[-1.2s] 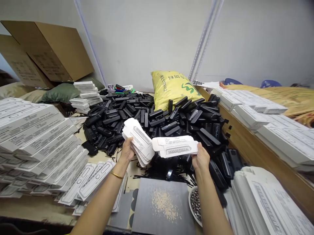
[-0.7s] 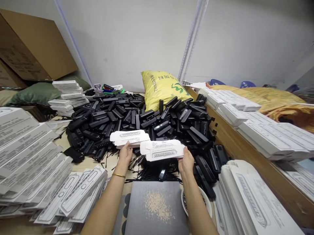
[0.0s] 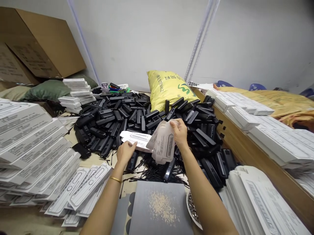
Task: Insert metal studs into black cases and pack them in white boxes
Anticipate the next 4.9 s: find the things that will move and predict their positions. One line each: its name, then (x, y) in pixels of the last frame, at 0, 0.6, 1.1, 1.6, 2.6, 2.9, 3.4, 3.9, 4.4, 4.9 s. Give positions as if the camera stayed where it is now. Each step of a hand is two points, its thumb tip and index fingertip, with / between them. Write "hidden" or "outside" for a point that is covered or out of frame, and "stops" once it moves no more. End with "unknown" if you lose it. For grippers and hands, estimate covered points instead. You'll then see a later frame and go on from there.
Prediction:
stack of flat white boxes: (163, 141) (133, 150) (135, 158) (140, 157) (148, 155) (147, 155) (144, 157) stops
black plastic case: (169, 170) hidden hidden hidden (175, 165) (177, 167) (179, 171) stops
single white printed box: hidden hidden hidden hidden hidden hidden (142, 152) (157, 209) (162, 211) (159, 217)
left hand: (140, 145)/(135, 144) (134, 150)/(132, 144) (145, 169)/(142, 176) (141, 168)/(146, 152) (148, 163)/(144, 145) (144, 164)/(144, 147) (148, 164)/(144, 146) (163, 184)/(170, 188) (166, 187)/(156, 171) (167, 195)/(152, 172)
right hand: (171, 122)/(172, 123) (145, 151)/(144, 143) (148, 159)/(147, 153) (153, 169)/(153, 165) (167, 171)/(174, 160) (175, 173)/(177, 165) (155, 156)/(156, 154) (175, 179)/(180, 177) (168, 181)/(172, 175) (167, 178)/(166, 181)

